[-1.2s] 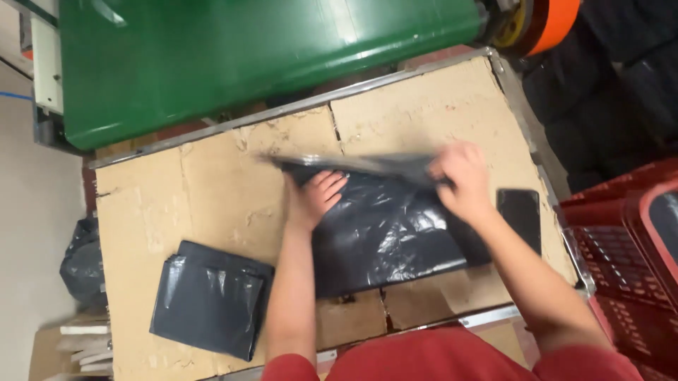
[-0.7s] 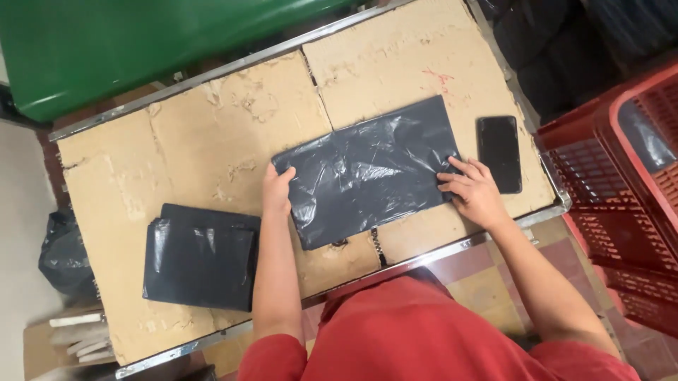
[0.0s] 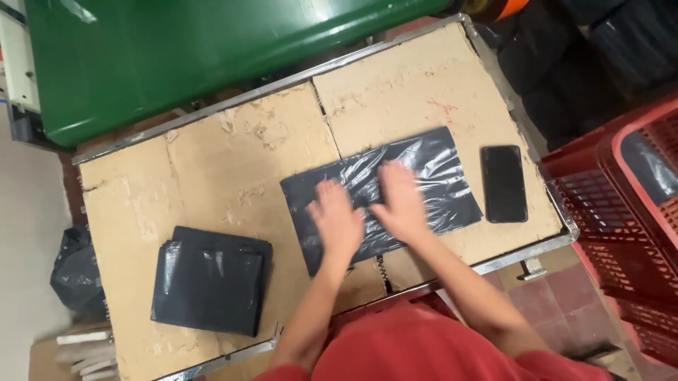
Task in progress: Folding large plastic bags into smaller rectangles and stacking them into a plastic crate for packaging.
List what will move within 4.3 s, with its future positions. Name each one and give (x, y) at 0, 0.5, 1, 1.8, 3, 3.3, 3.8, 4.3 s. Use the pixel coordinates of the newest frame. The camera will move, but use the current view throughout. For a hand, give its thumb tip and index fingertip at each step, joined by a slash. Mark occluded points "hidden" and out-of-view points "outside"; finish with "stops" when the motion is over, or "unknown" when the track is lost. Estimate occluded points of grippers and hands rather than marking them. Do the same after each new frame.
black plastic bag: (381, 198) (378, 201) (383, 238) (397, 215) (324, 244) (201, 288) (189, 285) (201, 278)
left hand: (360, 213)/(338, 187) (341, 267)/(330, 246) (376, 222)/(376, 232) (355, 218)/(337, 221) (159, 274)/(154, 278) (113, 318)/(136, 294) (164, 294)/(136, 288) (176, 259)/(156, 251)
right hand: (373, 202)/(387, 167) (389, 202)/(395, 167) (405, 271)/(398, 271) (444, 219)/(453, 215) (351, 235)/(353, 233) (227, 262)/(232, 265) (208, 302)/(188, 282) (204, 328)/(188, 299)

